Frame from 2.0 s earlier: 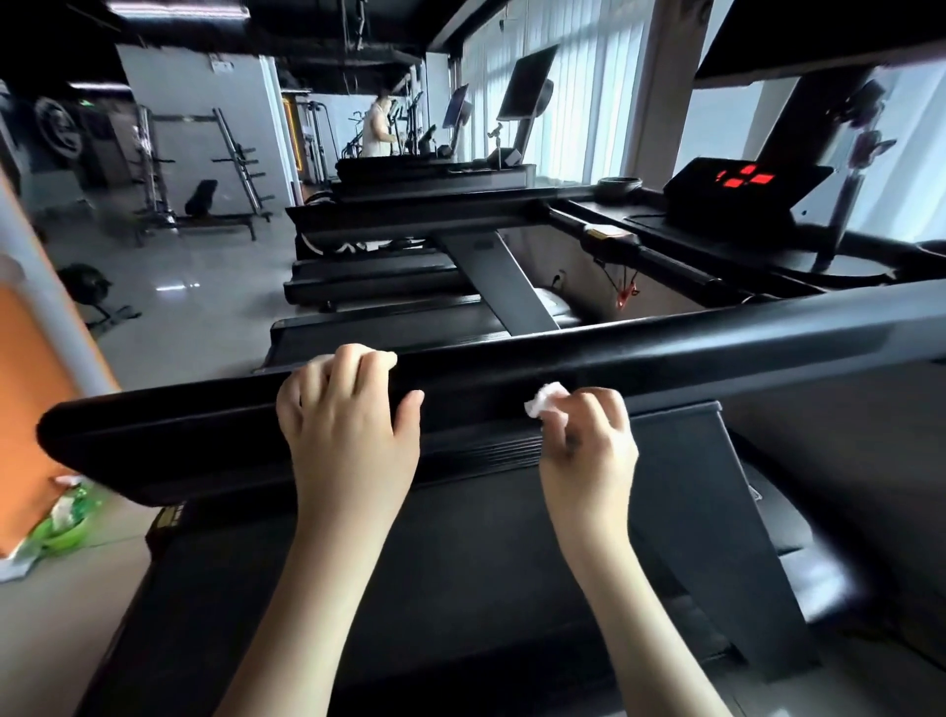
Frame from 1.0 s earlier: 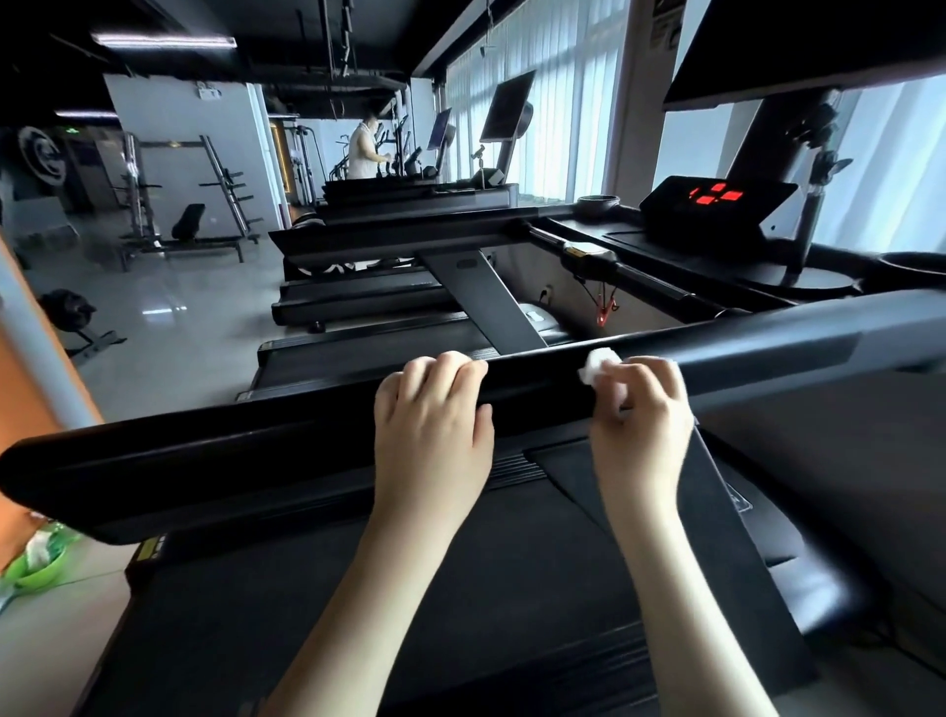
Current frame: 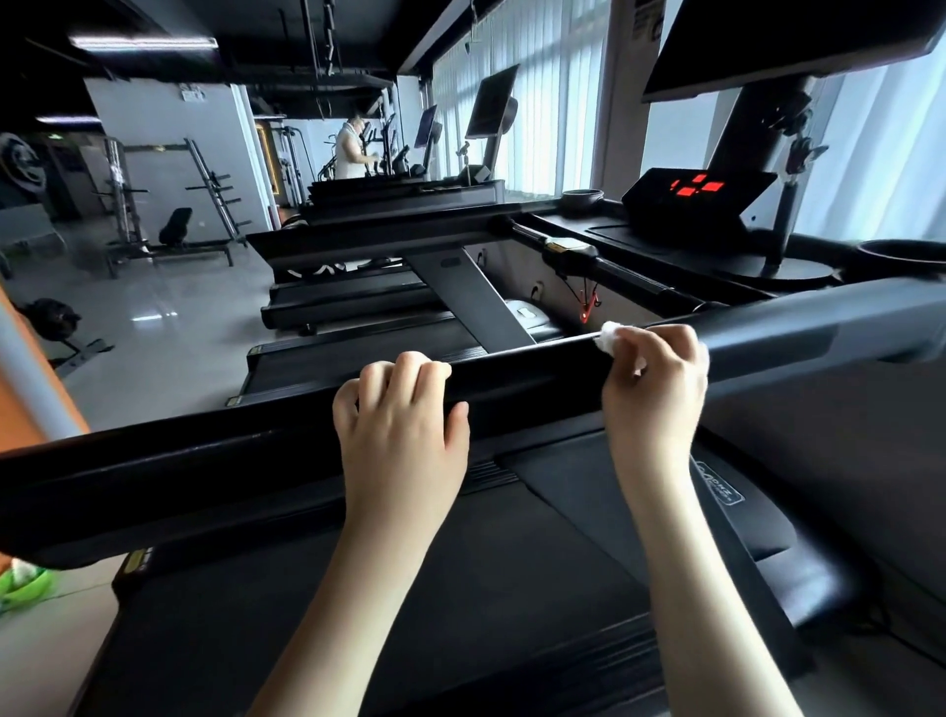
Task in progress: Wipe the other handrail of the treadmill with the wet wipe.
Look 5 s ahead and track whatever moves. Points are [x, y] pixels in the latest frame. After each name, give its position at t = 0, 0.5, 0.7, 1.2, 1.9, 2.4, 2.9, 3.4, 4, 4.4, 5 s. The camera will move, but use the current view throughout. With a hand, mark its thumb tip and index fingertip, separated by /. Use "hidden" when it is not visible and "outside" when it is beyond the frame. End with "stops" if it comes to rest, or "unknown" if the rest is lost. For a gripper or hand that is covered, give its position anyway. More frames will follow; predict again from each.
crumpled white wet wipe: [609, 339] [593, 376] [635, 391] [631, 357] [662, 326] [700, 353] [672, 382] [705, 339] [737, 316] [725, 349] [749, 374]
left hand: [454, 401]/[438, 381] [511, 398]/[500, 360] [509, 398]/[500, 357] [505, 407]/[499, 362] [585, 375]/[572, 350] [587, 370]/[570, 351] [605, 364]/[571, 352] [601, 373]/[571, 354] [618, 362]/[590, 344] [648, 365]/[630, 339] [643, 364]/[630, 337]
right hand: [630, 349]/[609, 332] [610, 397]/[594, 393] [640, 406]/[632, 405] [645, 376]/[635, 372] [677, 333]/[665, 334] [702, 364]/[697, 366] [679, 397]/[679, 390] [715, 357]/[705, 346] [744, 322]/[735, 317] [736, 364]/[729, 360] [752, 389]/[754, 387]

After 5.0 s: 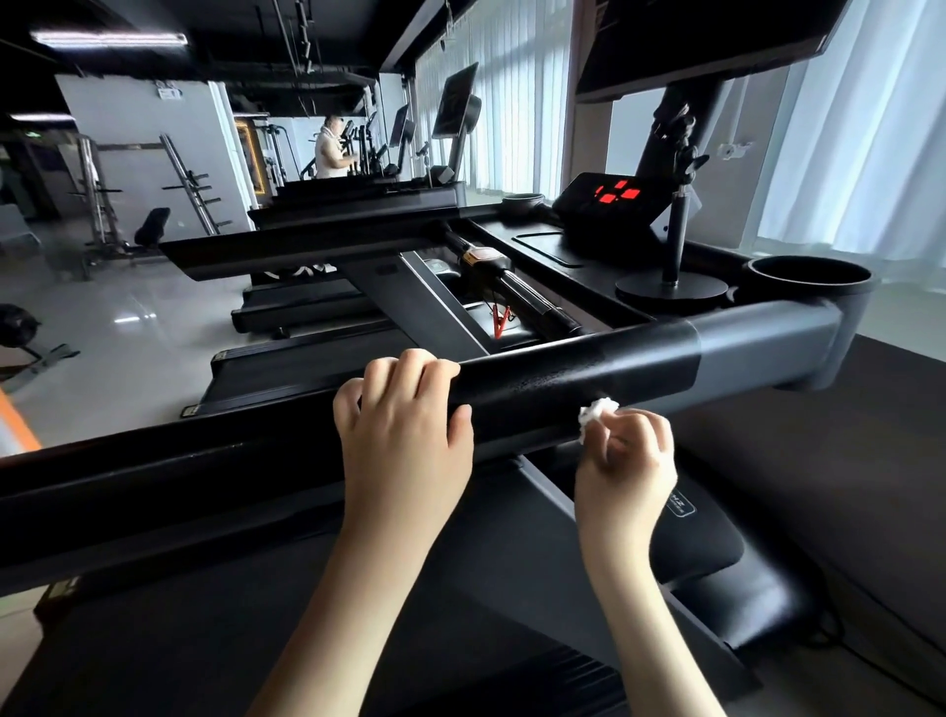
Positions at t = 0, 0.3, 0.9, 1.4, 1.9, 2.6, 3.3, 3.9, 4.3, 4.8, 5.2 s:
crumpled white wet wipe: [597, 412] [628, 359] [622, 345] [628, 394] [654, 334] [676, 337] [684, 340] [690, 342] [711, 367] [701, 321] [723, 334]
left hand: [459, 408]/[448, 377] [455, 415]/[446, 380] [500, 396]/[493, 354] [530, 391]/[517, 358] [537, 390]/[516, 356] [538, 385]/[514, 365] [546, 383]/[513, 363] [621, 359]/[601, 334] [618, 359]/[597, 338] [616, 358]/[597, 336] [633, 350]/[612, 333]
right hand: [603, 429]/[597, 429] [635, 374]/[626, 367] [636, 353]/[623, 353] [636, 413]/[629, 411] [671, 345]/[655, 333] [689, 349]/[678, 347] [700, 352]/[685, 350] [712, 358]/[694, 354] [719, 387]/[715, 381] [724, 332]/[700, 313] [734, 350]/[720, 344]

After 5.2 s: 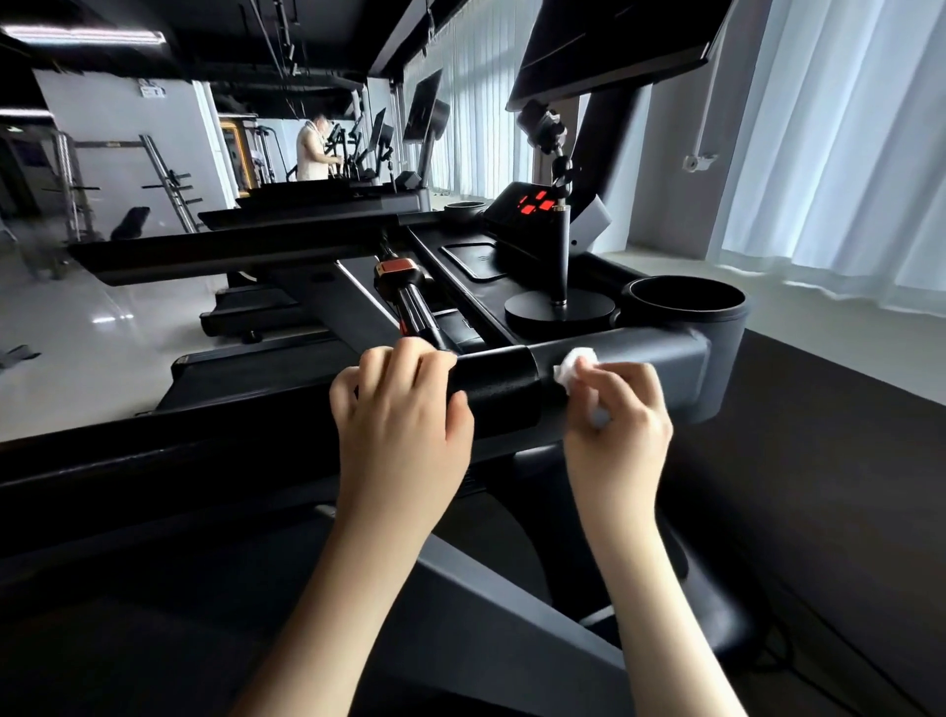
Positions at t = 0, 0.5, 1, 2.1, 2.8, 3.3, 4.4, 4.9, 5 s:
crumpled white wet wipe: [575, 367] [633, 395] [611, 347] [678, 353] [686, 392] [678, 382] [667, 361] [607, 389] [625, 355]
left hand: [452, 387]/[444, 365] [506, 385]/[487, 367] [515, 376]/[496, 355] [531, 375]/[503, 358] [533, 375]/[503, 357] [532, 377]/[504, 360] [524, 379]/[502, 352] [516, 384]/[505, 349] [513, 386]/[505, 350]
right hand: [586, 384]/[572, 377] [633, 405]/[634, 407] [626, 363]/[609, 341] [688, 370]/[674, 370] [684, 405]/[684, 406] [677, 394]/[674, 393] [681, 371]/[663, 371] [621, 403]/[607, 400] [638, 372]/[623, 355]

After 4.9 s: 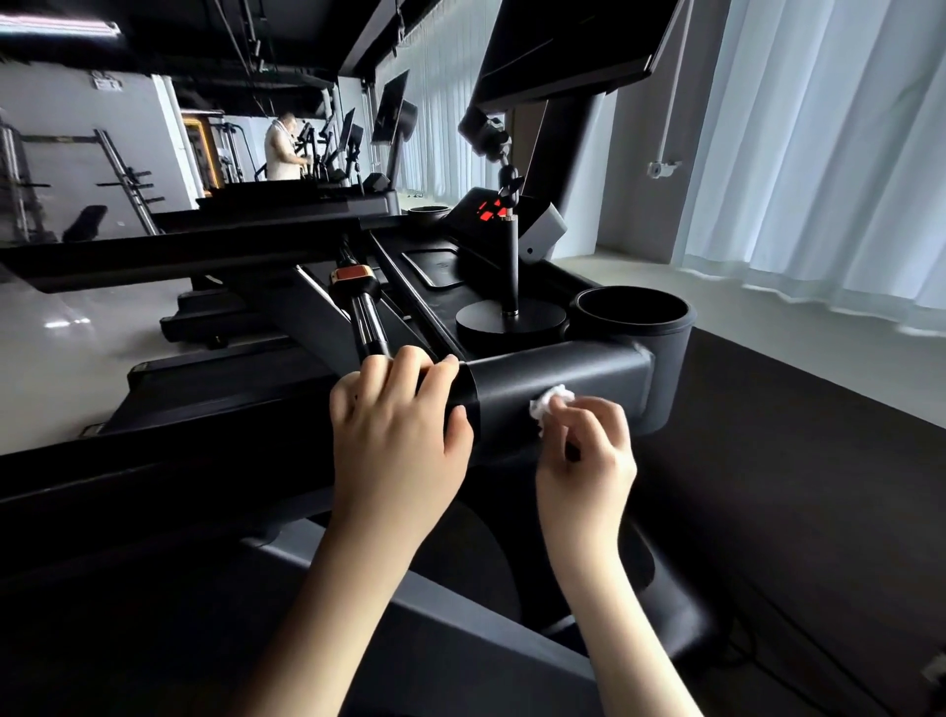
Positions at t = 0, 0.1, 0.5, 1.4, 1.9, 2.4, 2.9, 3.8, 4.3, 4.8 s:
crumpled white wet wipe: [550, 404] [567, 368] [528, 345] [563, 405] [514, 398] [475, 353] [495, 356] [482, 429] [446, 376] [431, 366]
left hand: [451, 403]/[443, 364] [448, 404]/[443, 365] [443, 408]/[442, 366] [417, 404]/[408, 376] [417, 405]/[408, 377] [406, 416]/[408, 373] [384, 414]/[371, 382] [375, 420]/[366, 381] [336, 437]/[339, 383] [272, 443]/[262, 405]
right hand: [564, 418]/[550, 415] [580, 386]/[566, 369] [543, 340]/[525, 339] [570, 425]/[561, 418] [523, 411]/[517, 407] [486, 347]/[470, 353] [515, 365]/[492, 356] [504, 444]/[491, 441] [474, 381]/[447, 371] [454, 369]/[431, 368]

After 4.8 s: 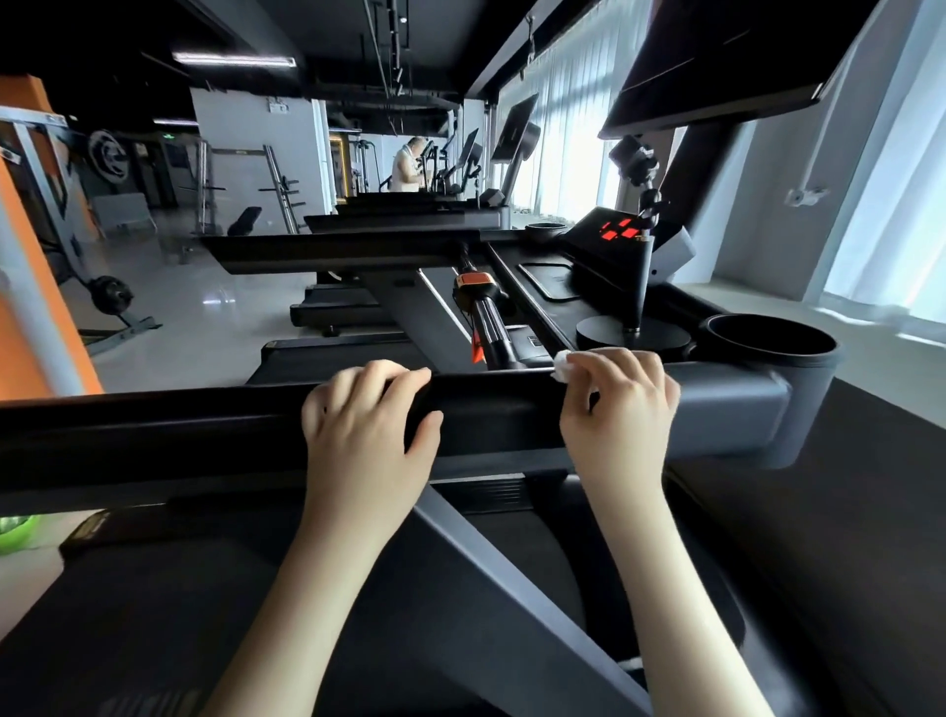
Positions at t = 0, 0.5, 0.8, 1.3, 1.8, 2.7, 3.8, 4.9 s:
crumpled white wet wipe: [563, 365] [539, 424] [515, 456] [514, 365] [500, 376] [502, 447] [464, 404] [389, 374]
left hand: [429, 408]/[420, 377] [422, 411]/[418, 373] [419, 414]/[418, 372] [416, 416]/[417, 373] [379, 420]/[379, 381] [373, 423]/[378, 377] [319, 418]/[319, 381] [280, 440]/[313, 385]
right hand: [584, 371]/[563, 367] [559, 437]/[539, 434] [536, 464]/[518, 469] [537, 372]/[515, 368] [510, 374]/[493, 378] [518, 461]/[504, 458] [486, 428]/[465, 419] [400, 374]/[389, 371]

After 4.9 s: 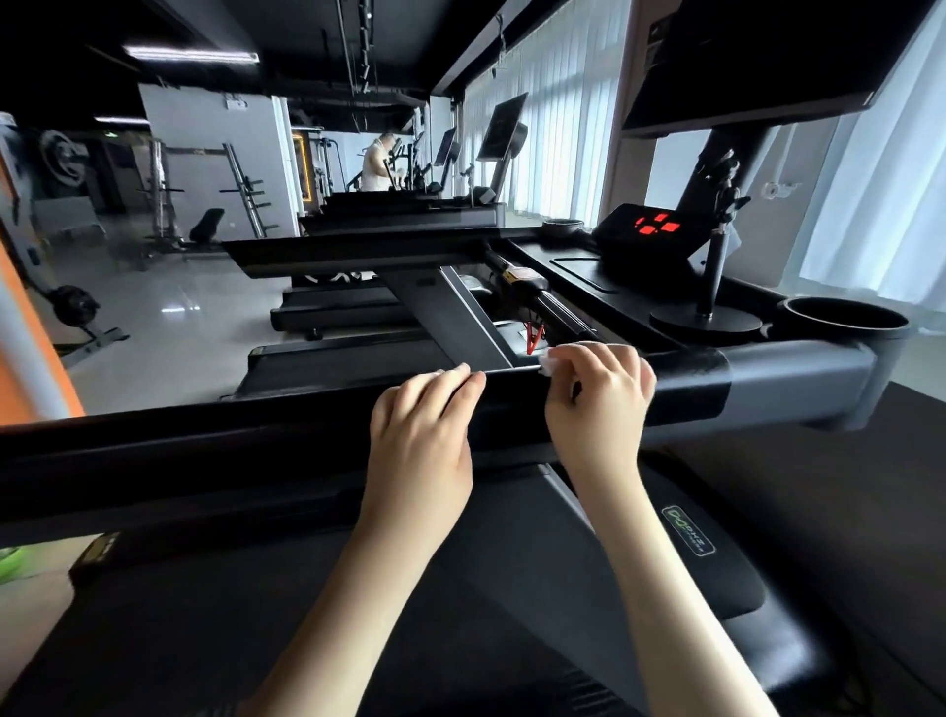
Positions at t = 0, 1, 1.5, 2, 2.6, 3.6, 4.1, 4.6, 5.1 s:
crumpled white wet wipe: [547, 361] [554, 421] [550, 408] [486, 376] [476, 369] [507, 448] [450, 374] [444, 373] [467, 410]
left hand: [449, 428]/[471, 375] [435, 424]/[428, 370] [416, 427]/[428, 373] [405, 432]/[426, 377] [383, 422]/[378, 381] [381, 425]/[376, 380] [372, 431]/[376, 380] [334, 433]/[334, 390] [332, 442]/[337, 388]
right hand: [564, 360]/[542, 359] [584, 431]/[559, 428] [561, 425]/[553, 424] [503, 373]/[482, 378] [487, 358]/[471, 373] [515, 469]/[506, 467] [465, 372]/[450, 383] [447, 366]/[442, 382] [489, 429]/[467, 426]

